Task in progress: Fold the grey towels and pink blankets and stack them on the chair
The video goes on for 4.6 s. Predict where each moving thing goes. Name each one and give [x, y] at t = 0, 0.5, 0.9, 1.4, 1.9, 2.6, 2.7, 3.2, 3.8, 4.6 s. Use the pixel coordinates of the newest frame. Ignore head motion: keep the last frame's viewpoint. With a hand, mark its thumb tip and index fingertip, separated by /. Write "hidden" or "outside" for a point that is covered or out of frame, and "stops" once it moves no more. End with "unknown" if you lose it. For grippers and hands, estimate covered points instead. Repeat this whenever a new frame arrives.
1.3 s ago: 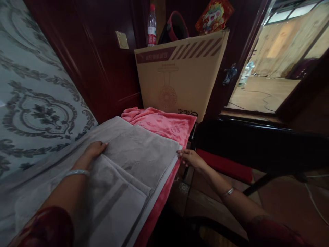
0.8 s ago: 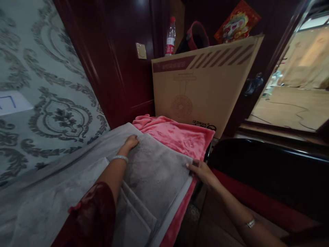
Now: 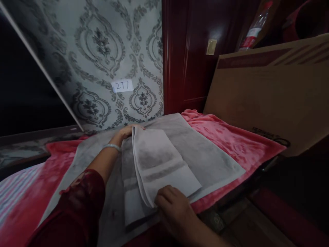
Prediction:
grey towel with striped band: [158, 167] [158, 168] [158, 167] [157, 167] [154, 167] [153, 170] [151, 168] [151, 167] [152, 170] [153, 172]
right hand: [165, 204]/[157, 209] [157, 198]/[145, 193] [145, 206]/[136, 203] [147, 206]/[136, 203] [138, 218]/[133, 213] [153, 179]/[153, 163] [154, 178]/[154, 163] [160, 182]/[154, 171] [132, 152]/[128, 145] [153, 161]/[149, 150]

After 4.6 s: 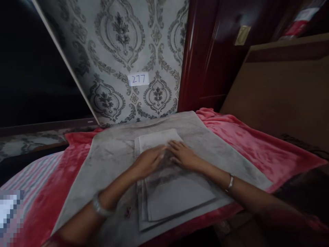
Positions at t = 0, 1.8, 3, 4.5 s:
grey towel with striped band: [170, 172] [167, 168] [152, 183] [153, 171]
left hand: [163, 155]/[169, 148] [158, 135]/[157, 132] [115, 175]/[113, 174] [116, 167]/[111, 158]
right hand: [168, 160]/[163, 148] [198, 184]/[195, 175] [196, 168]/[194, 162] [185, 162]/[187, 150]

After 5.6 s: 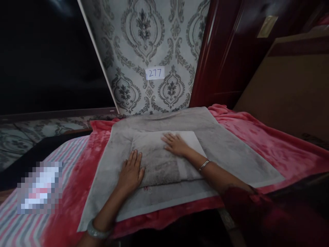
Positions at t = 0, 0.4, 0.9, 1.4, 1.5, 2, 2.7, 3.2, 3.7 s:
left hand: [142, 167]/[140, 154] [140, 158]/[140, 149] [152, 142]/[149, 135] [152, 141]/[150, 135] [152, 141]/[150, 134] [151, 142]/[150, 136] [171, 201]/[177, 181] [160, 191]/[163, 174] [159, 195]/[161, 176]
right hand: [164, 148]/[161, 140] [167, 143]/[165, 134] [168, 139]/[169, 133] [162, 151]/[163, 140] [153, 165]/[153, 151] [191, 167]/[189, 156] [164, 140]/[159, 134] [153, 161]/[144, 157] [151, 137]/[146, 133]

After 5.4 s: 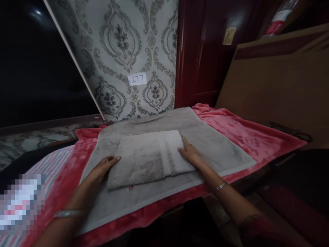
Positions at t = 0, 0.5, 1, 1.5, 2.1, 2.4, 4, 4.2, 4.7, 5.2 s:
grey towel with striped band: [151, 156] [148, 152] [154, 156] [157, 157] [157, 159] [157, 158] [234, 146] outside outside outside
left hand: [123, 157]/[119, 158] [119, 151]/[118, 146] unknown
right hand: [179, 148]/[182, 138] [178, 142]/[178, 131] [175, 173]/[177, 156] [181, 137]/[180, 134] [167, 137]/[168, 135] [167, 136]/[163, 134] [320, 151]/[302, 117] unknown

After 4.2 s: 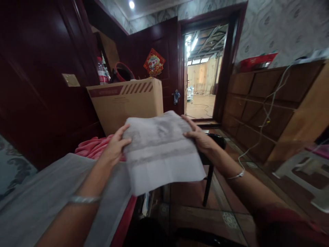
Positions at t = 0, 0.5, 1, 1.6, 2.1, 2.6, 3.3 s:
grey towel with striped band: [160, 148] [189, 143] [192, 144] [190, 142] [188, 145] [180, 152] hidden
left hand: [133, 140]/[131, 125] [163, 130]/[167, 127] [166, 131]/[169, 128] [180, 144]/[176, 132] [166, 157]/[167, 137] outside unknown
right hand: [183, 134]/[181, 116] [206, 133]/[204, 123] [211, 135]/[210, 126] [198, 142]/[194, 129] [198, 142]/[195, 129] [181, 155]/[177, 136] outside/[77, 243]

